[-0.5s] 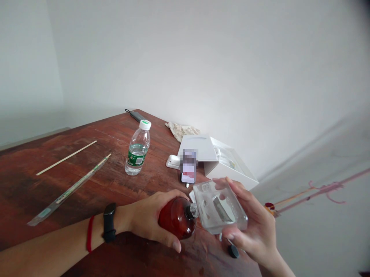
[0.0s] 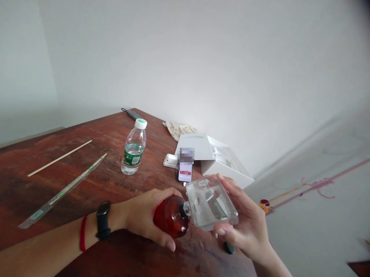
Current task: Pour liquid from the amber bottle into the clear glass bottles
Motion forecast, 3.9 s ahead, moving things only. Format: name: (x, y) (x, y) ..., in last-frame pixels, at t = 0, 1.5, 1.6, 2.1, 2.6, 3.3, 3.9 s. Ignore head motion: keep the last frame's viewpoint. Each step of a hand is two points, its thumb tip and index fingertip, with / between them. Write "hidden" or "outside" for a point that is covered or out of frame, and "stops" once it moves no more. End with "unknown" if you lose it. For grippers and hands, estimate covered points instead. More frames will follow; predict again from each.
amber bottle: (171, 215) (171, 217) (172, 217) (174, 222) stops
square clear glass bottle: (211, 202) (209, 202) (209, 202) (209, 207) (208, 207) (203, 201) (201, 201)
right hand: (215, 231)/(221, 179) (211, 228)/(212, 175) (213, 227)/(212, 174) (213, 234)/(212, 179) (208, 231)/(209, 177) (205, 225)/(204, 174) (201, 223)/(199, 172)

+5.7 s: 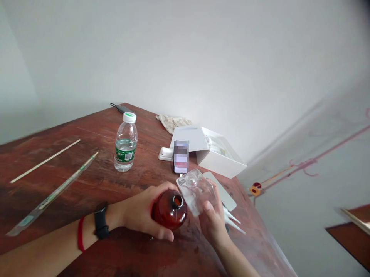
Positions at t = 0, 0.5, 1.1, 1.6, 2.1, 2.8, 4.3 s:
square clear glass bottle: (197, 192) (197, 189) stops
left hand: (174, 249)/(180, 199) (174, 243)/(180, 197) (174, 242)/(177, 194) (174, 240)/(175, 193) (176, 238)/(177, 192) (177, 241)/(177, 195) (176, 245)/(179, 201)
right hand: (203, 201)/(203, 180) (200, 198)/(202, 179) (194, 196)/(204, 184) (192, 195)/(201, 184) (191, 194)/(200, 183) stops

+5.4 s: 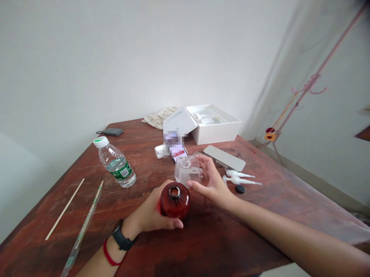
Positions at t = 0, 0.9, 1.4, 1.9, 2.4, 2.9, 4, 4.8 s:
amber bottle: (175, 202) (159, 192) (157, 190) (159, 193) (158, 195) (162, 200) (167, 202) (175, 214)
square clear glass bottle: (188, 172) (184, 177) (181, 184) stops
left hand: (185, 230)/(183, 193) (160, 212)/(168, 181) (160, 197)/(161, 176) (162, 207)/(163, 177) (161, 223)/(167, 180) (166, 232)/(170, 183) (176, 239)/(175, 185) (181, 276)/(185, 191)
right hand: (186, 184)/(194, 160) (184, 185)/(187, 166) (183, 195)/(186, 176) (183, 197)/(185, 172) (183, 204)/(181, 164) (183, 205)/(180, 165) (188, 199)/(185, 187) (187, 269)/(176, 183)

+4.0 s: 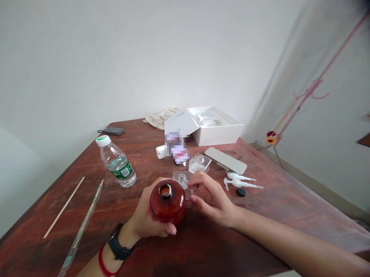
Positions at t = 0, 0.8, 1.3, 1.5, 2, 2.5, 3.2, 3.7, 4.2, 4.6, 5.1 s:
amber bottle: (168, 203) (177, 215) (183, 220) stops
left hand: (178, 241)/(176, 187) outside/(187, 192) outside/(192, 193) outside/(192, 192) outside/(188, 192) (192, 276)/(189, 194) (193, 271)/(190, 196) (194, 270)/(190, 197) (193, 272)/(189, 196) (193, 276)/(190, 195) outside/(190, 198)
right hand: (190, 200)/(187, 188) (187, 272)/(177, 184) (187, 269)/(177, 188) (187, 261)/(177, 188) (186, 262)/(177, 189) (186, 263)/(177, 189) (186, 260)/(177, 188) (187, 260)/(176, 189) (186, 261)/(175, 188) (187, 261)/(176, 189) (187, 264)/(175, 188)

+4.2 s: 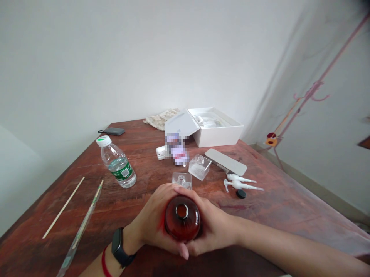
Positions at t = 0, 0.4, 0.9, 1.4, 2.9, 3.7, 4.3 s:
amber bottle: (183, 219) (183, 219) (182, 219) (192, 223) (202, 206) (206, 173) (202, 178)
square clear glass bottle: (182, 183) (182, 183) (182, 183) (182, 183) (179, 188) (171, 187) (168, 186)
left hand: (192, 274)/(189, 197) outside/(189, 196) outside/(189, 198) (161, 200)/(173, 202) (181, 198)/(176, 172) (175, 194)/(169, 169) (171, 191)/(169, 172)
right hand: (185, 262)/(175, 188) (186, 262)/(176, 189) (186, 265)/(174, 189) outside/(186, 194) (205, 250)/(200, 179) (200, 180)/(205, 147) (193, 187)/(202, 147)

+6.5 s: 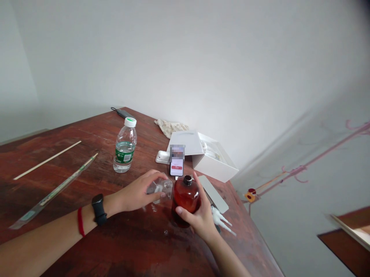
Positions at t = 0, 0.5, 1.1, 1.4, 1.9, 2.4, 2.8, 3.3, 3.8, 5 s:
amber bottle: (186, 200) (189, 199) (185, 203) (182, 204) (180, 205) (180, 209) (179, 209) (178, 208) (180, 208) (181, 205)
square clear glass bottle: (160, 189) (156, 183) (155, 187) (155, 190) (154, 192) (154, 194) stops
left hand: (165, 194)/(168, 182) (161, 189)/(161, 171) (157, 194)/(163, 173) (156, 194)/(164, 176) (153, 198)/(165, 181) (157, 187)/(165, 182) (157, 186)/(165, 181) (155, 178)/(163, 183) stops
right hand: (176, 207)/(193, 173) (180, 203)/(192, 182) (176, 212)/(183, 186) (174, 217)/(179, 189) (173, 221)/(175, 188) (173, 221)/(174, 188) (172, 221)/(174, 185) (172, 221)/(174, 185) (171, 220)/(175, 186) (175, 219)/(174, 185)

